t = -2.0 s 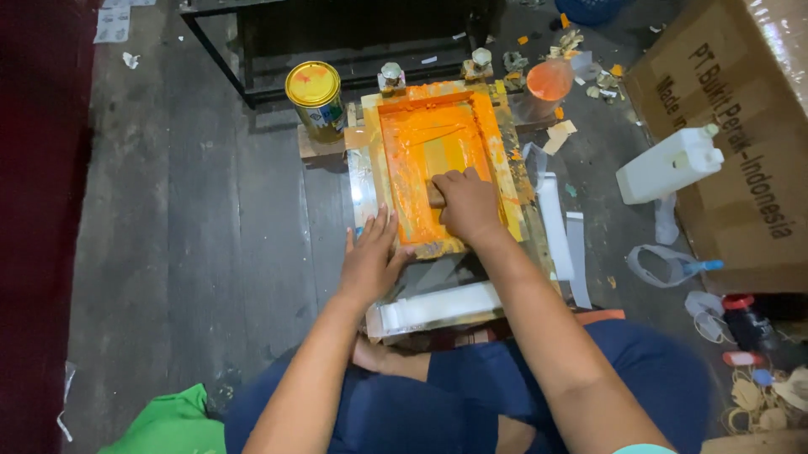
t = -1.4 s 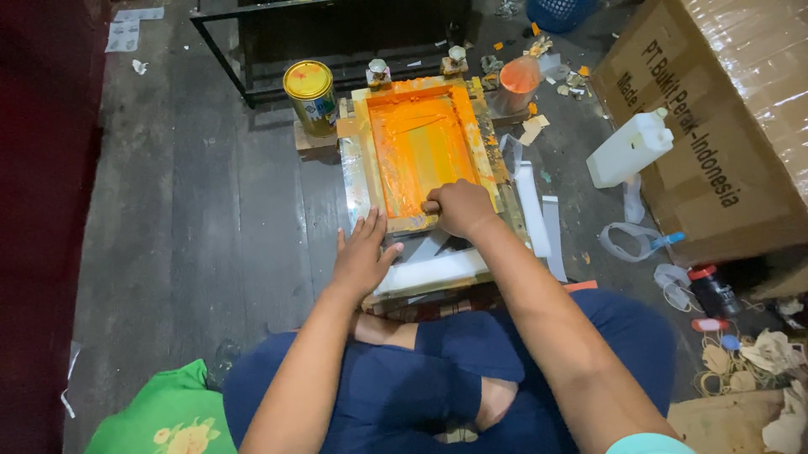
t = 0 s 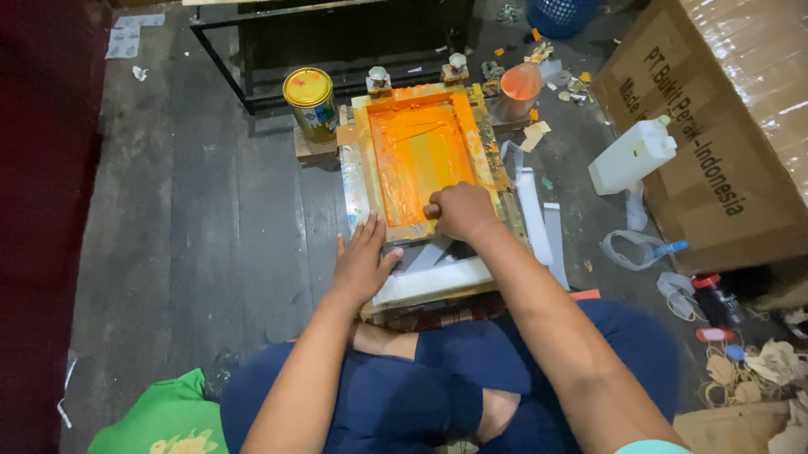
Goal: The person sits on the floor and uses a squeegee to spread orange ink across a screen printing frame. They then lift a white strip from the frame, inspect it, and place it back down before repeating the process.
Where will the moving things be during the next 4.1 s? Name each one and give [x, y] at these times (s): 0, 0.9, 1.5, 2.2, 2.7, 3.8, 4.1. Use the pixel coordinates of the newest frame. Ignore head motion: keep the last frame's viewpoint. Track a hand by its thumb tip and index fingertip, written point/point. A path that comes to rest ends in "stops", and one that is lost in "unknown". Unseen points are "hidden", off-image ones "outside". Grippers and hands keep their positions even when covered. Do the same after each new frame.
wooden squeegee: [444, 209] [436, 193] [445, 198] [437, 200] [445, 211] [456, 218] [504, 218]
right hand: [443, 228]/[432, 210] [437, 213]/[424, 187] [446, 207]/[431, 200] [437, 220]/[425, 194] [443, 230]/[431, 211] [463, 231]/[442, 211] [517, 237]/[492, 207]

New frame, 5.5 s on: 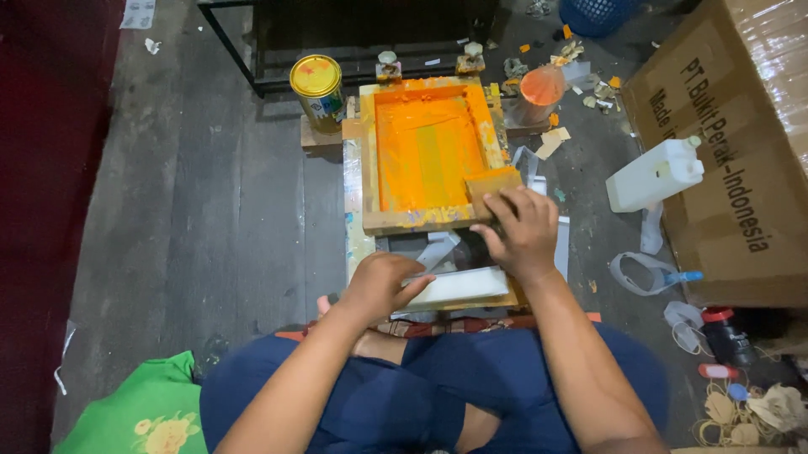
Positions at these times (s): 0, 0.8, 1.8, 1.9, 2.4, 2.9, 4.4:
wooden squeegee: [494, 189] [503, 169] [498, 178] [497, 181] [490, 214] stops
translucent white strip: hidden [434, 228] [438, 243] [436, 248] [448, 277] [452, 242] [435, 231]
left hand: [430, 277]/[426, 270] [430, 267]/[439, 251] [411, 270]/[424, 267] [399, 270]/[417, 266] [374, 253]/[374, 246] [386, 245]/[383, 240] [372, 236]/[369, 230]
right hand: [476, 225]/[487, 197] [478, 205]/[512, 172] [477, 214]/[506, 181] [478, 216]/[505, 183] [476, 238]/[479, 206] [425, 276]/[432, 224] [459, 225]/[464, 228]

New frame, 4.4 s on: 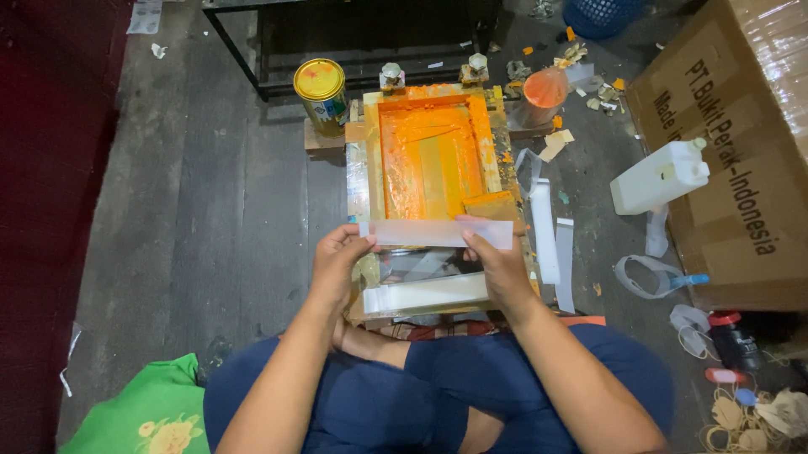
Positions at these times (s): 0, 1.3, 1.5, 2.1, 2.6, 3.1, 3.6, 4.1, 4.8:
translucent white strip: [437, 233] [385, 257] [386, 261] [401, 245] [416, 236] [427, 228] [427, 226] [431, 225] [437, 226]
left hand: [374, 238]/[370, 232] [419, 264]/[422, 236] [426, 266]/[431, 246] [400, 246]/[401, 232] [386, 236]/[383, 227] [368, 228]/[365, 219] [364, 229]/[363, 221] [358, 234]/[363, 223] [377, 237]/[371, 220]
right hand: [460, 227]/[466, 230] [441, 262]/[441, 243] [430, 268]/[433, 254] [458, 248]/[460, 237] [474, 234]/[479, 227] [486, 224]/[489, 218] [486, 223]/[490, 214] [515, 224]/[499, 217] [496, 223]/[486, 202]

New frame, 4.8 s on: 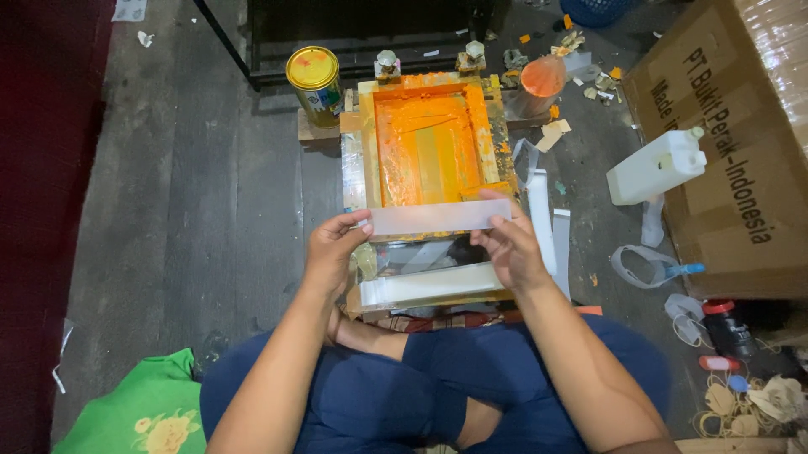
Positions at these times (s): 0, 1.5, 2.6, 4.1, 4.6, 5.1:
translucent white strip: [434, 217] [466, 244] [407, 224] [386, 260] [413, 250] [405, 248]
left hand: [374, 229]/[367, 212] [408, 250]/[400, 239] [347, 216]/[341, 206] [408, 263]/[411, 239] [392, 252]/[390, 234] [347, 273]/[345, 249]
right hand: [494, 214]/[484, 192] [438, 247]/[433, 228] [466, 225]/[461, 208] [456, 261]/[451, 253] [475, 239]/[478, 233] [464, 227]/[465, 223]

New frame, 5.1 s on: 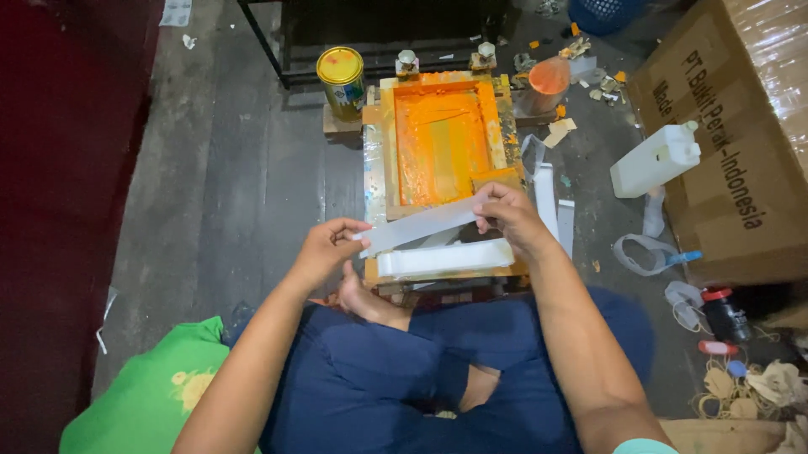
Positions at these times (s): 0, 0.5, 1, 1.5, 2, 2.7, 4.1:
translucent white strip: [420, 224] [359, 201] [339, 210] [342, 222] [336, 232] [332, 226] [333, 222]
left hand: [368, 244]/[367, 224] [322, 243]/[325, 230] [324, 261]/[328, 252] [326, 253]/[330, 254] [310, 253]/[314, 255] [302, 236]/[297, 232] [410, 281]/[409, 254]
right hand: [475, 206]/[475, 203] [401, 165]/[396, 163] [358, 168]/[348, 165] [353, 183]/[346, 181] [357, 194]/[350, 188] [400, 227]/[392, 215] [483, 276]/[472, 250]

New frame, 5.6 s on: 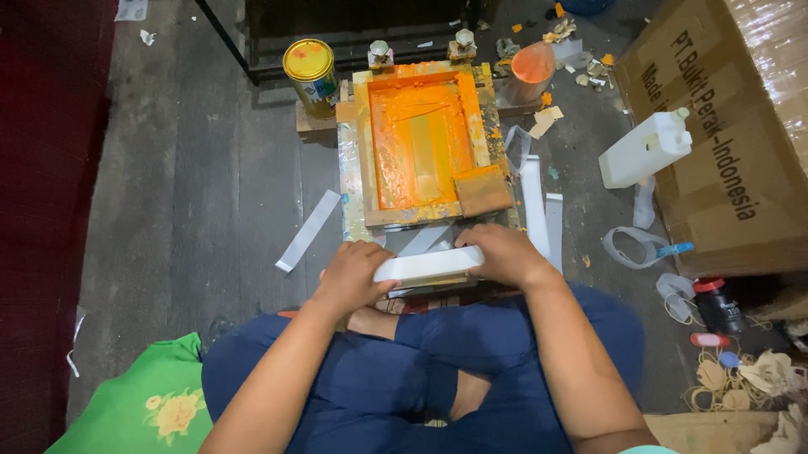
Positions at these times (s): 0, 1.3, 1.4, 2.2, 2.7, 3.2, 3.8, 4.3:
translucent white strip: hidden [435, 233] [437, 224] [436, 220] [457, 236] [443, 225] [426, 213] [414, 209]
left hand: [397, 284]/[392, 258] [399, 262]/[388, 218] [384, 240]/[373, 205] [378, 228]/[372, 216] [404, 248]/[396, 230] [390, 237]/[382, 221] [370, 226]/[362, 210] [354, 219]/[349, 205]
right hand: [473, 273]/[463, 249] [471, 247]/[470, 215] [472, 244]/[473, 209] [432, 231]/[434, 208] [411, 245]/[408, 230] [429, 238]/[432, 239] [451, 207]/[454, 207] [473, 200]/[462, 188]

